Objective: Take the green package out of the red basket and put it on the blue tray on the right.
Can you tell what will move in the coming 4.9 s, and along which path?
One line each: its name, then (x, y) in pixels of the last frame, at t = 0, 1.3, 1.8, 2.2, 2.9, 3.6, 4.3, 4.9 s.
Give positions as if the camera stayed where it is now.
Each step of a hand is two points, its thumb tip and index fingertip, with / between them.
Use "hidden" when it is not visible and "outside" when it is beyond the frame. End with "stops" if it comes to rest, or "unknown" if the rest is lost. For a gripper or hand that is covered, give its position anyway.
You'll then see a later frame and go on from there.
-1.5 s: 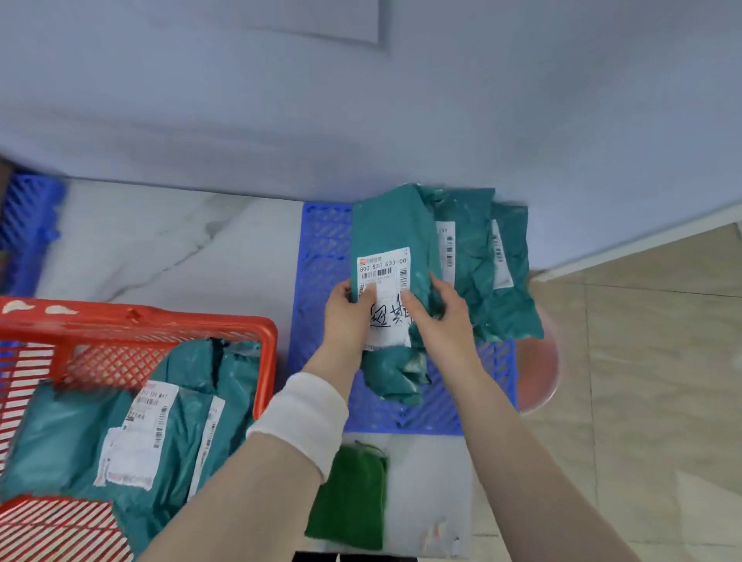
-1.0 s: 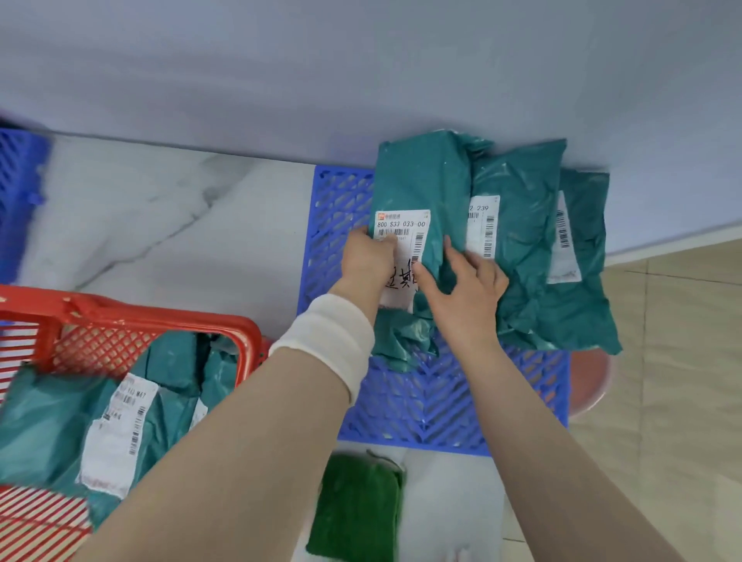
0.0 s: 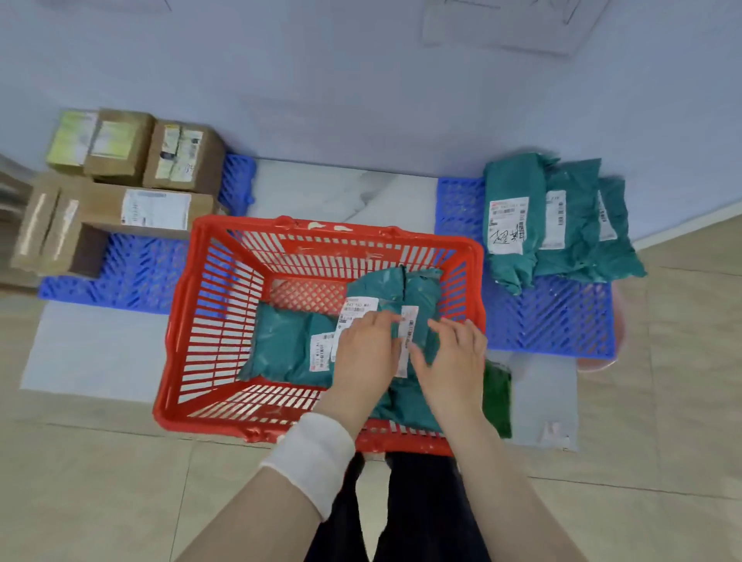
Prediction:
wide green package: (369, 304) (351, 330) (438, 355) (552, 349) (600, 216) (586, 210) stops
green package with printed label: (420, 324) (420, 324) (420, 324) (420, 324) (420, 324) (420, 324) (420, 324) (406, 344)
left hand: (396, 332)/(396, 308) (332, 331)/(332, 333) (409, 360)/(399, 360) (530, 364)/(522, 361) (582, 223)/(570, 228) (563, 236)/(551, 225) (387, 308)/(387, 287) (393, 359)/(394, 365)
right hand: (411, 341)/(433, 320) (353, 332)/(365, 341) (437, 376)/(449, 372) (568, 367)/(565, 372) (609, 223)/(614, 228) (596, 249)/(610, 237) (422, 344)/(437, 314) (402, 365)/(438, 355)

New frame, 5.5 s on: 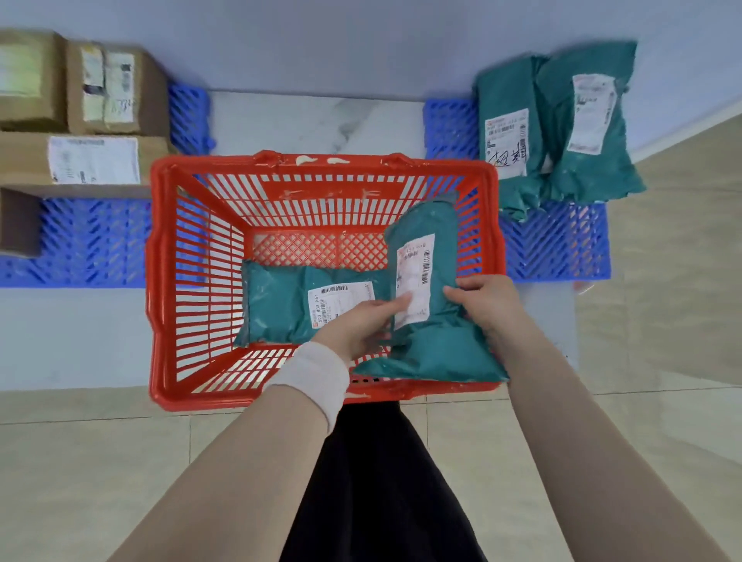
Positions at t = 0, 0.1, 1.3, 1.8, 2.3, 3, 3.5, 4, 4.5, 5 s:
green package with printed label: (429, 295) (440, 303) (570, 143) (484, 147) (475, 137) stops
long green package: (315, 305) (315, 305) (315, 305) (315, 305) (315, 305) (315, 305) (334, 303) (335, 300) (382, 259) (687, 272)
left hand: (415, 295)/(416, 313) (421, 302)/(420, 317) (567, 145)/(532, 128) (478, 147)/(470, 146) (500, 134)/(492, 113) (318, 301)/(307, 273) (299, 309)/(253, 286) (291, 299)/(273, 300) (297, 267)/(258, 257) (596, 262)/(570, 249)
right hand: (440, 290)/(441, 292) (458, 300)/(457, 298) (604, 145)/(617, 133) (499, 154)/(497, 145) (537, 155)/(540, 142) (385, 318)/(413, 294) (364, 313)/(411, 295) (366, 291)/(380, 297) (449, 274)/(478, 291) outside

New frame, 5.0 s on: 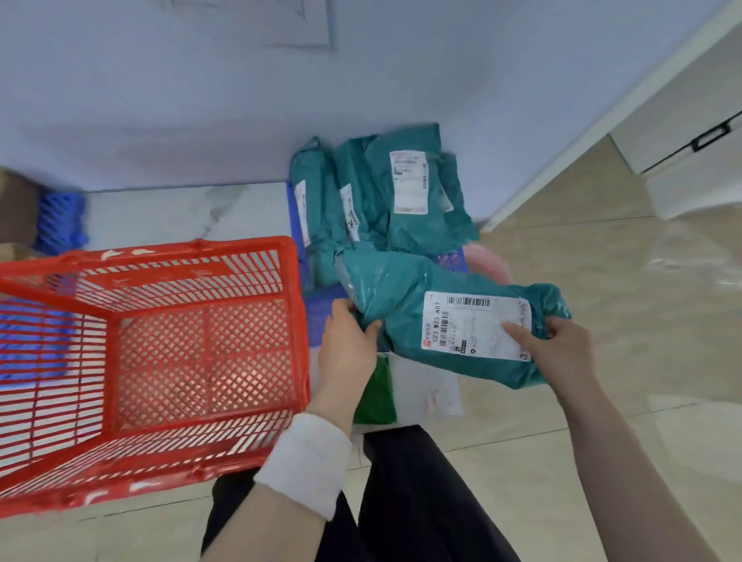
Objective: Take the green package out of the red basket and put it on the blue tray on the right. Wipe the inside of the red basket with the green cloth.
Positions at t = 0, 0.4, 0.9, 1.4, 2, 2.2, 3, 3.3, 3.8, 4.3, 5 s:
long green package: (452, 319) (425, 302) (409, 286) (412, 298) (412, 298) (412, 298) (412, 298) (412, 298) hidden hidden hidden
green cloth: (377, 394) (377, 394) (377, 394) (377, 394) (384, 409) (401, 448) (188, 336) (140, 215) (151, 257) (108, 257) (123, 258)
left hand: (375, 319)/(356, 308) (371, 316)/(358, 314) (355, 301)/(342, 300) (352, 395)/(334, 386) (361, 409)/(357, 412) (375, 440)/(370, 440) (83, 340)/(71, 342) (36, 229)/(54, 227) (59, 239)/(66, 259) (55, 240)/(61, 259) (52, 239)/(62, 260)
right hand: (501, 325)/(512, 328) (467, 297)/(474, 301) (443, 275)/(456, 267) (396, 394)/(405, 383) (401, 403)/(401, 404) (425, 437)/(417, 423) (187, 321)/(189, 305) (137, 245)/(137, 209) (131, 247)/(163, 248) (90, 240)/(97, 241) (104, 244)/(109, 244)

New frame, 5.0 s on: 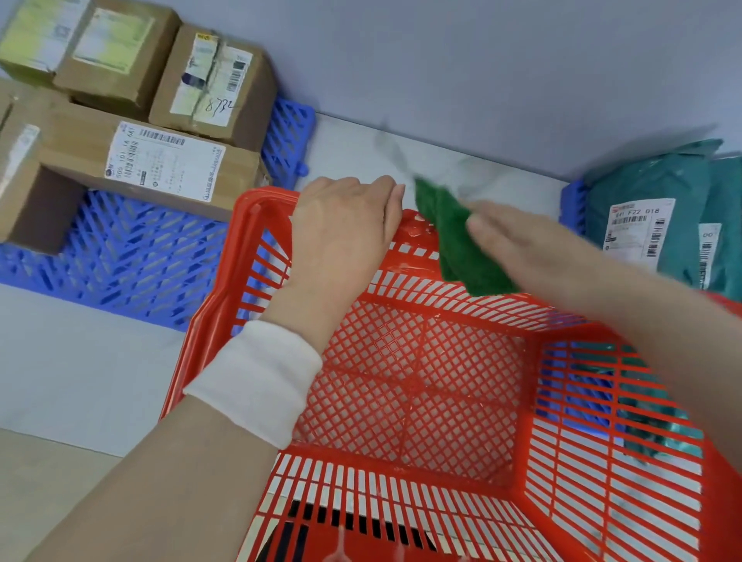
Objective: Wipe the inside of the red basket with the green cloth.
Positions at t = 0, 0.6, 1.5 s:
green cloth: (460, 241) (424, 224) (398, 225)
left hand: (391, 180)/(374, 214) (349, 178)/(337, 204) (333, 184)/(334, 211)
right hand: (461, 213)/(437, 211) (423, 204)/(395, 195) (382, 215)/(387, 192)

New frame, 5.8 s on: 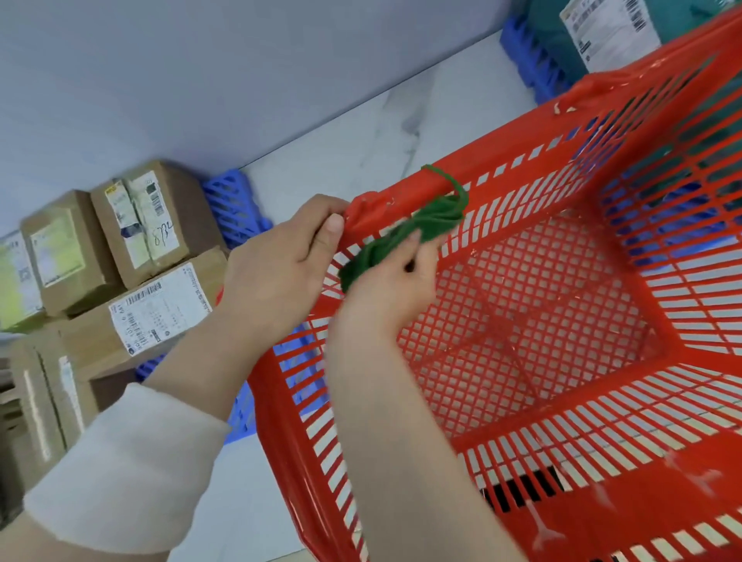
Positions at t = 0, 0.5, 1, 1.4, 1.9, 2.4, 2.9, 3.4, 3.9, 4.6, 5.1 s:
green cloth: hidden hidden (528, 244) (475, 284) (457, 298) (442, 312) (463, 402) (520, 375) (545, 378) (554, 370) (553, 459)
left hand: (340, 206)/(348, 207) (341, 213)/(345, 206) (348, 204)/(356, 206) (344, 204)/(348, 204) (340, 200)/(340, 197) (315, 314)/(228, 272) (291, 408)/(264, 380) stops

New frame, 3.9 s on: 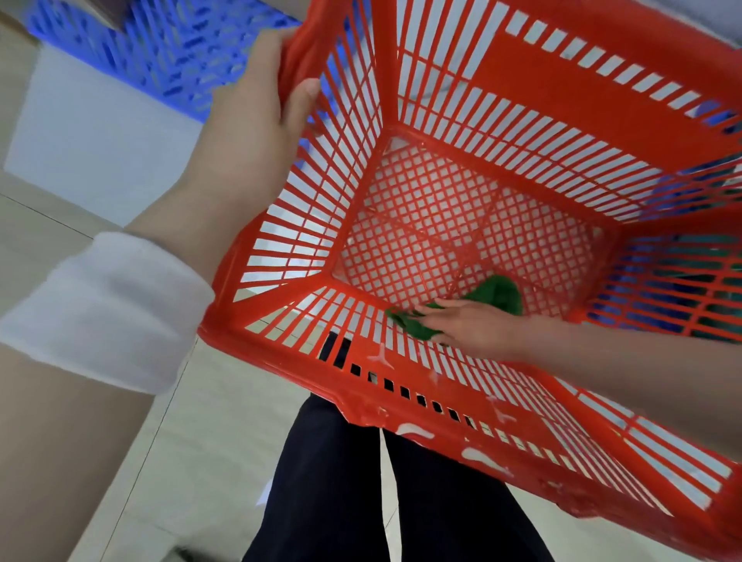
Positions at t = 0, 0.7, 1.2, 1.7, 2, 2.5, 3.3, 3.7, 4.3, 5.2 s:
green cloth: (461, 308) (471, 311) (426, 338) (401, 343) (433, 370) (446, 358) (495, 392) (553, 437) (617, 444) (516, 433)
left hand: (313, 71)/(302, 33) (315, 70)/(301, 41) (311, 73)/(302, 39) (312, 75)/(308, 41) (312, 73)/(308, 36) (311, 72)/(303, 43) (307, 71)/(289, 30) (304, 75)/(292, 55) (257, 280)/(153, 243) (336, 354)/(363, 349)
right hand: (426, 333)/(406, 317) (435, 338)/(417, 320) (408, 336)/(388, 332) (376, 359)/(354, 349) (427, 361)/(404, 372) (440, 332)/(417, 343) (485, 387)/(461, 391) (560, 447)/(524, 453) (623, 427)/(608, 440) (499, 472)/(523, 392)

